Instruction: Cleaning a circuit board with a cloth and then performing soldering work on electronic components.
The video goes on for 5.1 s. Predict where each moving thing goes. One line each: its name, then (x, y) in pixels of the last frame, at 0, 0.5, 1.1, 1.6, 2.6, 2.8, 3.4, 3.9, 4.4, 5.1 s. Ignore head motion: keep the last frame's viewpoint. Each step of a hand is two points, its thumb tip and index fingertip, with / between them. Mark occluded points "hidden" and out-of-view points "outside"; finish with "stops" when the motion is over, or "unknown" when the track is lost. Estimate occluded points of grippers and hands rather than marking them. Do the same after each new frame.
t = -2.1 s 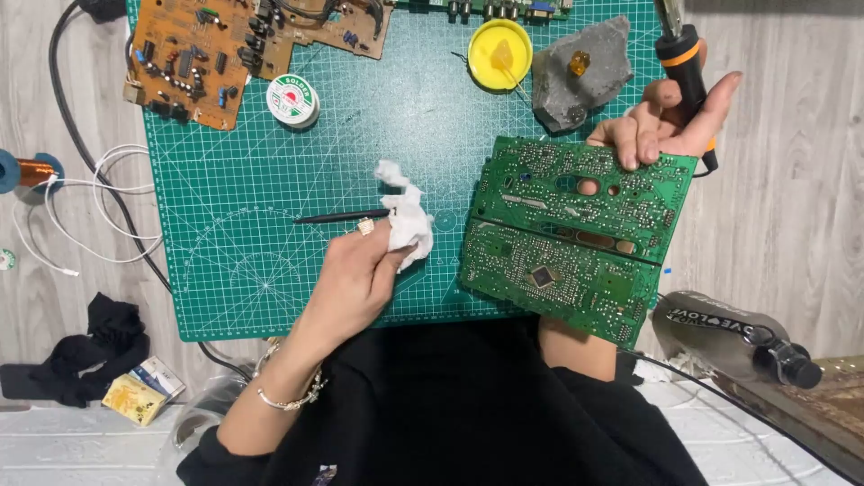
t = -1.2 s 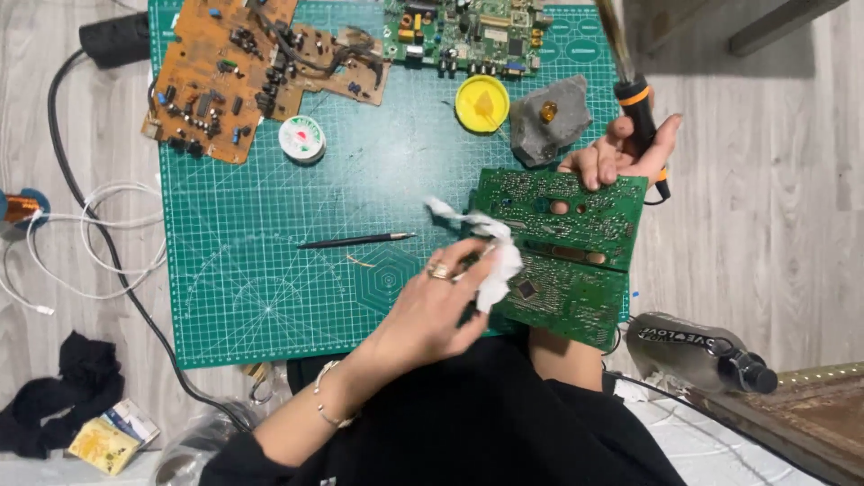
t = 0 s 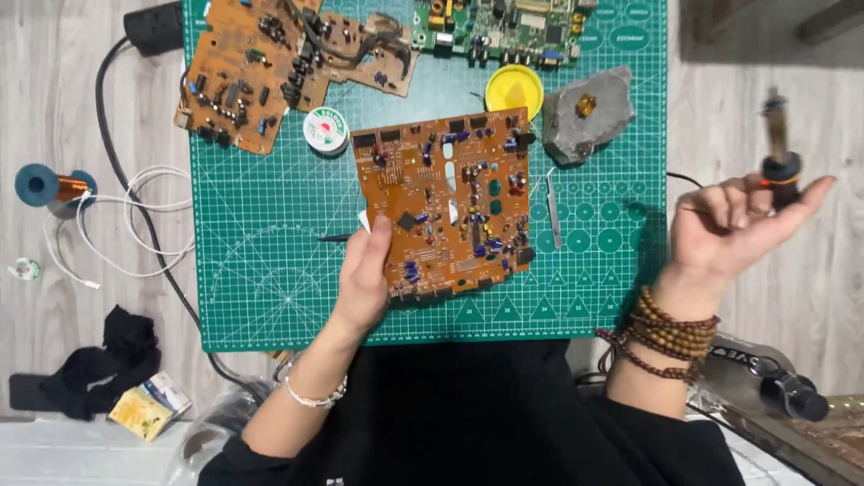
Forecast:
square orange circuit board with green back: (445, 205) (488, 231) (500, 239) stops
crumpled white cloth: (365, 220) (419, 226) (378, 246) (267, 231) (314, 182) (310, 197) (324, 215) (346, 206) (384, 226) (358, 190)
black and orange soldering iron: (780, 170) (784, 171) (718, 180) (709, 181) (609, 197) (599, 198) (596, 200) (614, 190) (624, 182) (609, 176)
black tweezers: (336, 238) (336, 238) (336, 238) (336, 238) (336, 238) (336, 238) (336, 238) (336, 238) (336, 238) (370, 208)
left hand: (380, 227)/(399, 249) (449, 251)/(458, 238) (364, 220)/(363, 232) (233, 203)/(250, 247) (330, 198)/(309, 173) (308, 196)/(306, 182) (311, 182)/(306, 190) (331, 209)/(336, 184) (390, 231)/(375, 222) (352, 202)/(342, 199)
right hand: (832, 191)/(785, 182) (824, 196)/(784, 167) (772, 197)/(736, 184) (762, 196)/(728, 181) (631, 189)/(625, 190) (637, 187)/(621, 189) (631, 185)/(614, 193) (662, 180)/(640, 159) (702, 186)/(641, 160) (676, 168)/(621, 161)

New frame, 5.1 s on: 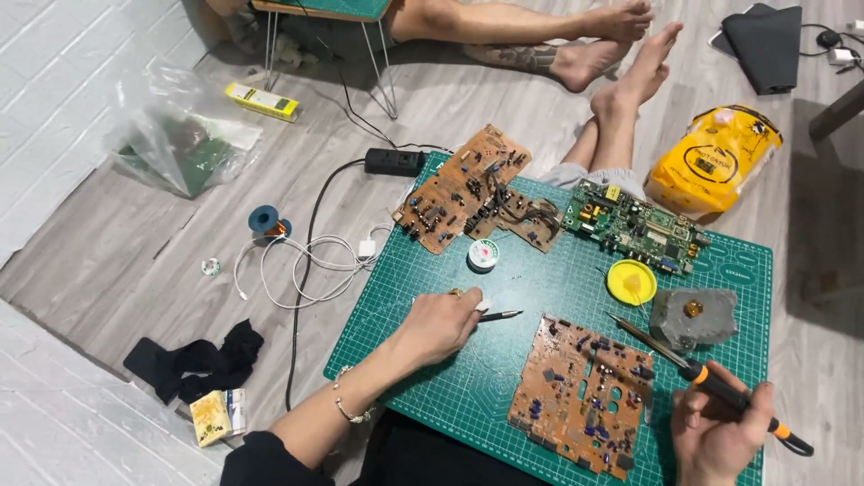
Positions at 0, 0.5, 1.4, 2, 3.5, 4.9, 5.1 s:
crumpled white cloth: (482, 305) (477, 301) (447, 306) (445, 308) (417, 324) hidden hidden
black and orange soldering iron: (701, 375) (697, 370) (726, 366) (721, 385) (693, 391) (689, 397) (681, 394)
black tweezers: (494, 316) (495, 311) (507, 303) (498, 314) (530, 329) (523, 339) (523, 340)
left hand: (474, 312)/(468, 307) (477, 302)/(470, 298) (452, 304)/(437, 313) (444, 304)/(440, 297) (500, 340)/(510, 331) (494, 353)/(502, 342) (493, 352)/(504, 344)
right hand: (772, 390)/(713, 365) (767, 382)/(711, 359) (791, 371)/(771, 361) (764, 384)/(757, 378) (729, 384)/(722, 385) (730, 384)/(724, 387) (715, 380)/(713, 384)

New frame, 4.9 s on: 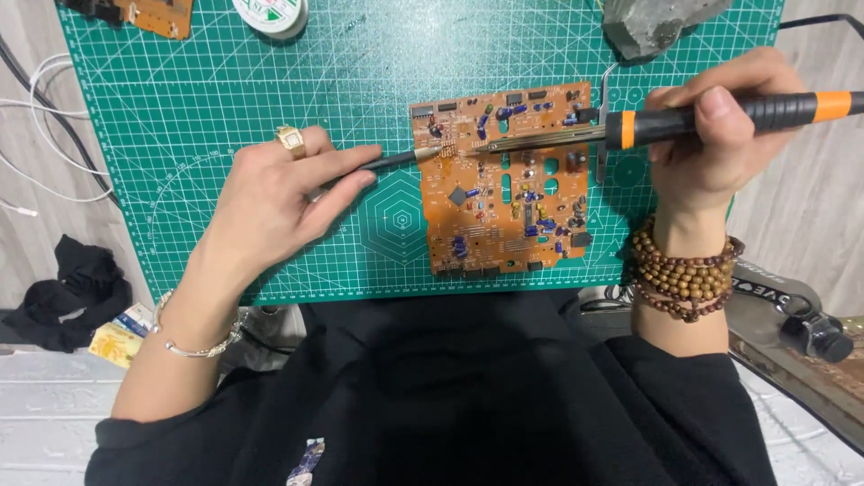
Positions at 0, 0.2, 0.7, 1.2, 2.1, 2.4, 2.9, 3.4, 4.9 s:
black and orange soldering iron: (651, 127) (640, 125) (627, 126) (621, 124) (613, 122) (612, 124) (611, 122) (613, 121) (585, 172)
right hand: (719, 91)/(702, 92) (697, 91)/(686, 94) (681, 98)/(676, 94) (671, 97)/(667, 93) (656, 94)/(645, 91) (652, 95)/(643, 93) (653, 95)/(642, 91) (666, 101)/(649, 100) (634, 161)/(618, 161)

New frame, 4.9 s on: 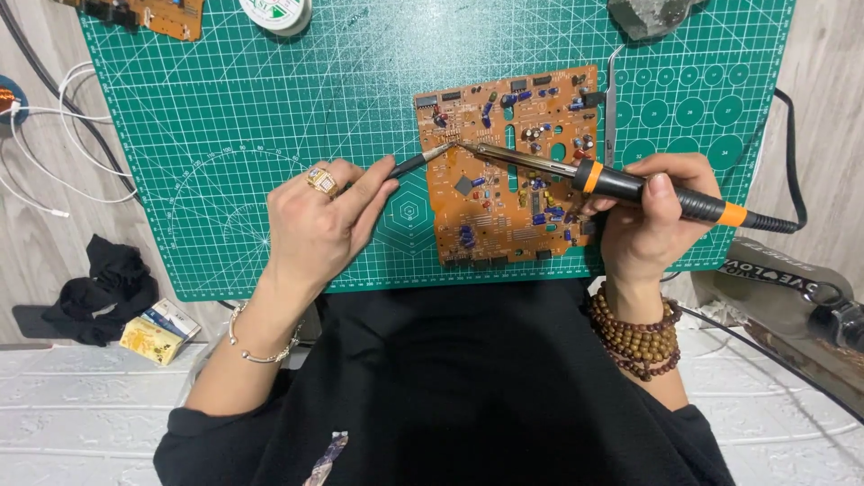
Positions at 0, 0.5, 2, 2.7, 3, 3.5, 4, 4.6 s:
black and orange soldering iron: (607, 182) (633, 180) (623, 161) stops
left hand: (387, 172)/(389, 158) (386, 175)/(391, 160) (389, 177)/(389, 163) (383, 173)/(385, 161) (388, 176)/(386, 158) (386, 176)/(384, 159) (390, 172)/(375, 176) (389, 174)/(377, 171)
right hand: (661, 174)/(643, 171) (702, 172)/(682, 165) (672, 138)/(672, 134) (669, 140)/(667, 136) (674, 140)/(666, 141) (678, 136)/(665, 132) stops

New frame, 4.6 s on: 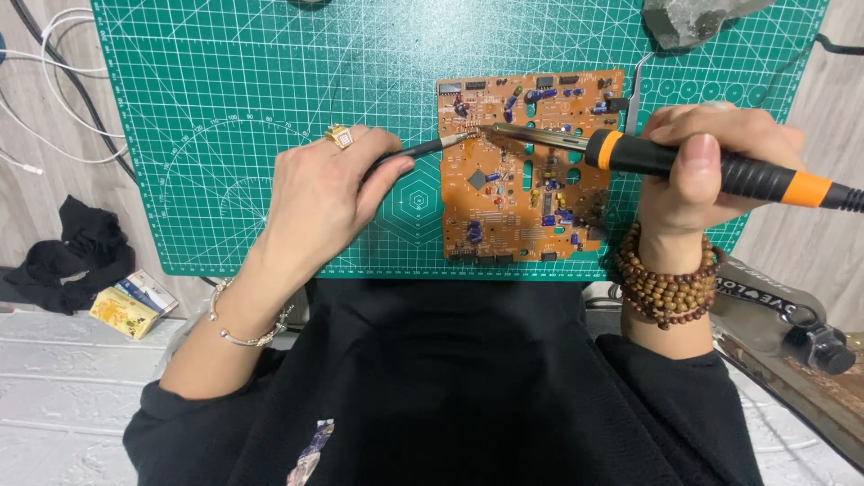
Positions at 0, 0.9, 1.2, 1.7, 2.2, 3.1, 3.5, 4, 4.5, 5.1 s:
black and orange soldering iron: (641, 155) (642, 162) (640, 164) (640, 167) (641, 168) (652, 157) (648, 157) (640, 158) (646, 152) (670, 156)
left hand: (409, 156)/(395, 152) (408, 149)/(394, 143) (408, 145)/(385, 147) (408, 145)/(376, 156) (409, 141)/(373, 152) (408, 144)/(412, 123) (405, 144)/(411, 127) (401, 143)/(405, 130) (401, 138)/(416, 124) (407, 134)/(409, 117)
right hand: (696, 136)/(690, 133) (700, 142)/(691, 141) (698, 144)/(687, 142) (699, 146)/(690, 145) (703, 150)/(689, 148) (726, 135)/(710, 130) (719, 133)/(704, 134) (701, 139)/(687, 139) (711, 131)/(696, 129) (750, 133)/(726, 128)

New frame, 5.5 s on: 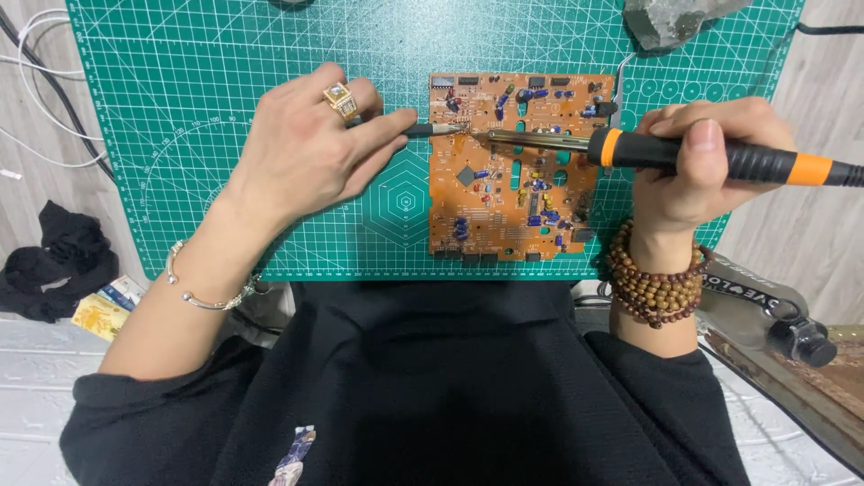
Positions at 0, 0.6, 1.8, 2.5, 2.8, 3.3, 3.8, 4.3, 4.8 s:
black and orange soldering iron: (641, 151) (633, 155) (634, 156) (752, 68) (764, 71) (754, 75) (745, 83) (740, 88) (735, 89)
black tweezers: (419, 131) (418, 131) (421, 132) (388, 99) (409, 94) (390, 121) (392, 109) (399, 106) (410, 102)
left hand: (400, 125)/(407, 110) (399, 126)/(408, 109) (405, 130)/(409, 115) (377, 129)/(381, 95) (395, 116)/(417, 79) (419, 126)/(414, 109) (414, 115)/(404, 85) (408, 107)/(409, 89) (411, 111)/(410, 91)
right hand: (709, 124)/(685, 130) (696, 130)/(695, 127) (693, 130)/(682, 131) outside/(805, 62) outside/(820, 64) outside/(805, 63) (861, 101)/(797, 72) outside/(788, 77) (859, 97)/(785, 83)

